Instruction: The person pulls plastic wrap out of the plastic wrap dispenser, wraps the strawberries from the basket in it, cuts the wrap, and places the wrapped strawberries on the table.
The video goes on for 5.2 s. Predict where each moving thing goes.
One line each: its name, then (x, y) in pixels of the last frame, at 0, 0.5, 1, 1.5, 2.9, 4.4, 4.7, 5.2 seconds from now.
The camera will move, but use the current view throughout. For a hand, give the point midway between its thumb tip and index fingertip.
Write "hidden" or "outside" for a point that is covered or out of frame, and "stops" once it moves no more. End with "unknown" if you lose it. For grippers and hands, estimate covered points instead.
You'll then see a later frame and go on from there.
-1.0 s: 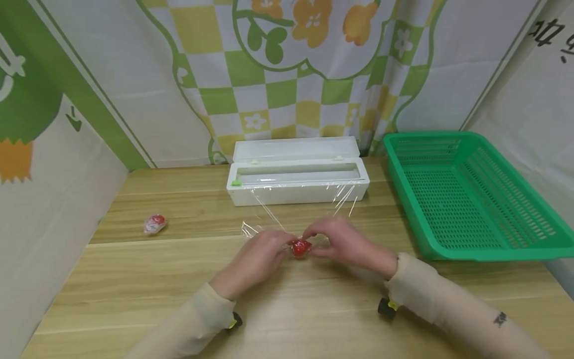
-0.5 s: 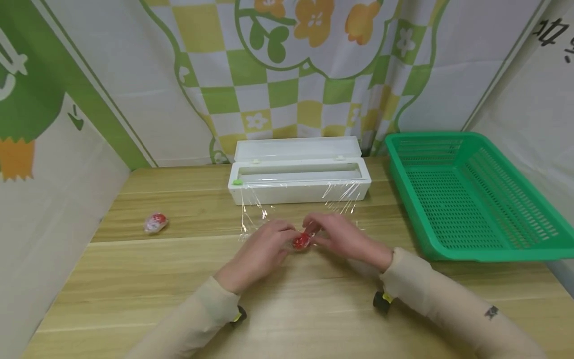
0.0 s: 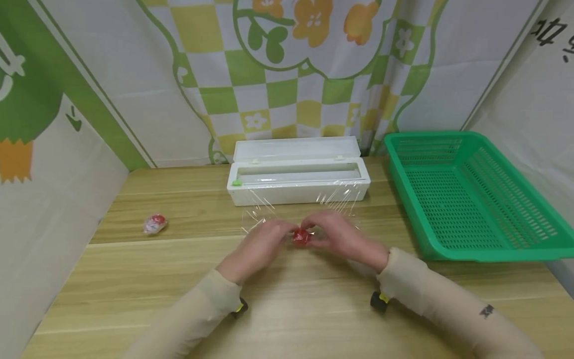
red strawberry: (301, 236) (302, 232) (300, 227) (299, 223) (300, 218) stops
sheet of clear plastic wrap: (300, 212) (299, 210) (299, 209) (298, 210) (291, 214) (267, 216) stops
left hand: (286, 234) (288, 230) (286, 226) (284, 222) (243, 197) (234, 198) stops
right hand: (294, 236) (296, 225) (293, 225) (295, 219) (289, 220) (247, 185) (228, 182) (227, 186)

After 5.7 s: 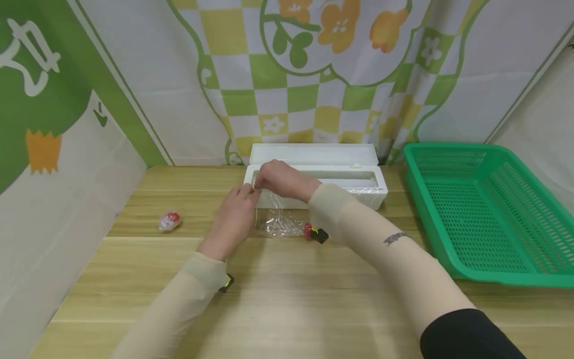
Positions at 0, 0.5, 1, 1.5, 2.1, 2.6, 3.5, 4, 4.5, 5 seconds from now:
sheet of clear plastic wrap: (289, 223) (289, 223) (289, 223) (289, 223) (289, 223) (289, 223) (289, 223) (289, 223) (289, 223) (309, 220)
right hand: (251, 189) (267, 188) (293, 187) (310, 188) (344, 188) (368, 188) (371, 186) (368, 187) (319, 223) (300, 225)

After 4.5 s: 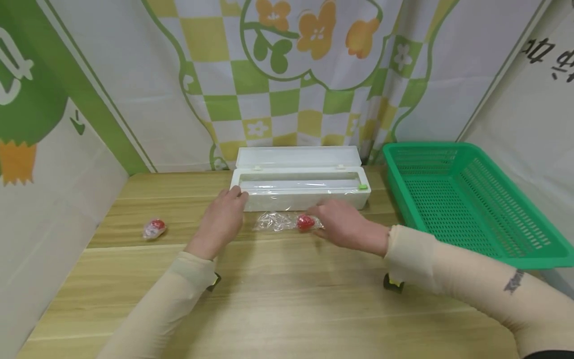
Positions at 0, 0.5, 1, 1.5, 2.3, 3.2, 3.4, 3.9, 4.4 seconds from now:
red strawberry: (306, 222) (298, 227) (298, 230) (297, 235) (298, 239) (299, 238) (299, 238) (302, 243) (303, 255)
sheet of clear plastic wrap: (297, 218) (291, 218) (293, 220) (294, 220) (297, 220) (298, 219) (298, 219) (299, 225) (297, 236)
right hand: (304, 223) (286, 226) (285, 230) (284, 235) (284, 237) (285, 238) (286, 239) (288, 243) (290, 255)

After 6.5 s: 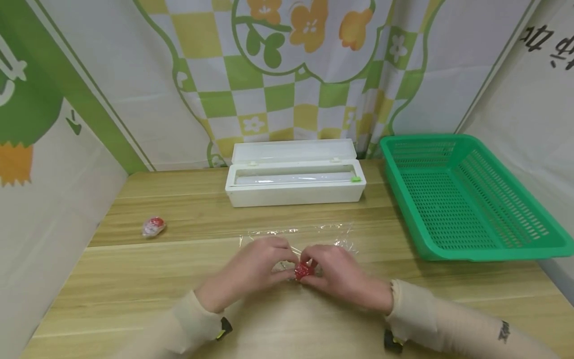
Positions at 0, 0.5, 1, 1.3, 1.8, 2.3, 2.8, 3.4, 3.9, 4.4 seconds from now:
red strawberry: (304, 271) (303, 273) (301, 277) (304, 275) (304, 274) (303, 271) (301, 267) (299, 258) (300, 255) (301, 247)
left hand: (289, 268) (294, 281) (296, 277) (296, 275) (295, 276) (293, 270) (292, 264) (290, 258) (289, 255) (285, 248)
right hand: (291, 271) (291, 272) (294, 271) (297, 275) (296, 271) (297, 266) (296, 265) (297, 256) (296, 250) (291, 250)

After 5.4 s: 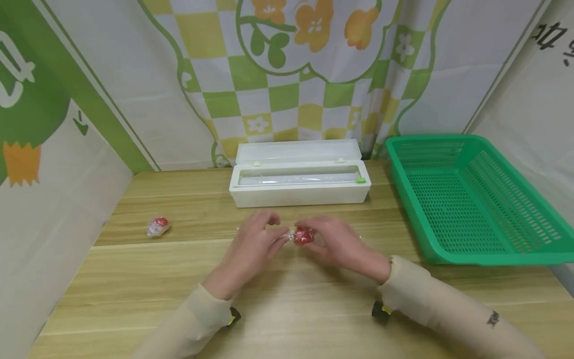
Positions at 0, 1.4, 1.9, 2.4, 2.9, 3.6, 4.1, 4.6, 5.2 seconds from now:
red strawberry: (304, 236) (294, 232) (293, 228) (287, 229) (285, 230) (287, 234) (284, 234) (281, 235) (289, 236)
sheet of clear plastic wrap: (297, 236) (295, 233) (294, 229) (310, 246) (306, 255) (300, 256) (299, 255) (291, 252) (287, 266)
right hand: (291, 236) (284, 232) (284, 230) (294, 221) (291, 221) (293, 230) (290, 234) (295, 236) (292, 240)

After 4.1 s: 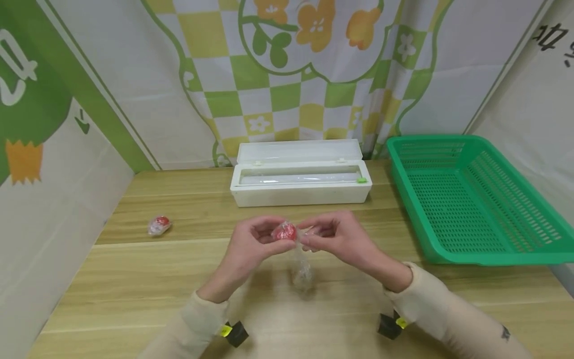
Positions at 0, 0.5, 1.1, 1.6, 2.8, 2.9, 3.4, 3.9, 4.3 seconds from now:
red strawberry: (285, 233) (283, 234) (290, 236) (289, 240) (297, 240) (296, 237) stops
sheet of clear plastic wrap: (300, 254) (292, 251) (288, 265) (288, 265) (288, 270) (288, 268) (289, 260) (287, 259) (284, 262)
left hand: (285, 233) (282, 235) (293, 232) (298, 240) (299, 236) (297, 233) (293, 229) stops

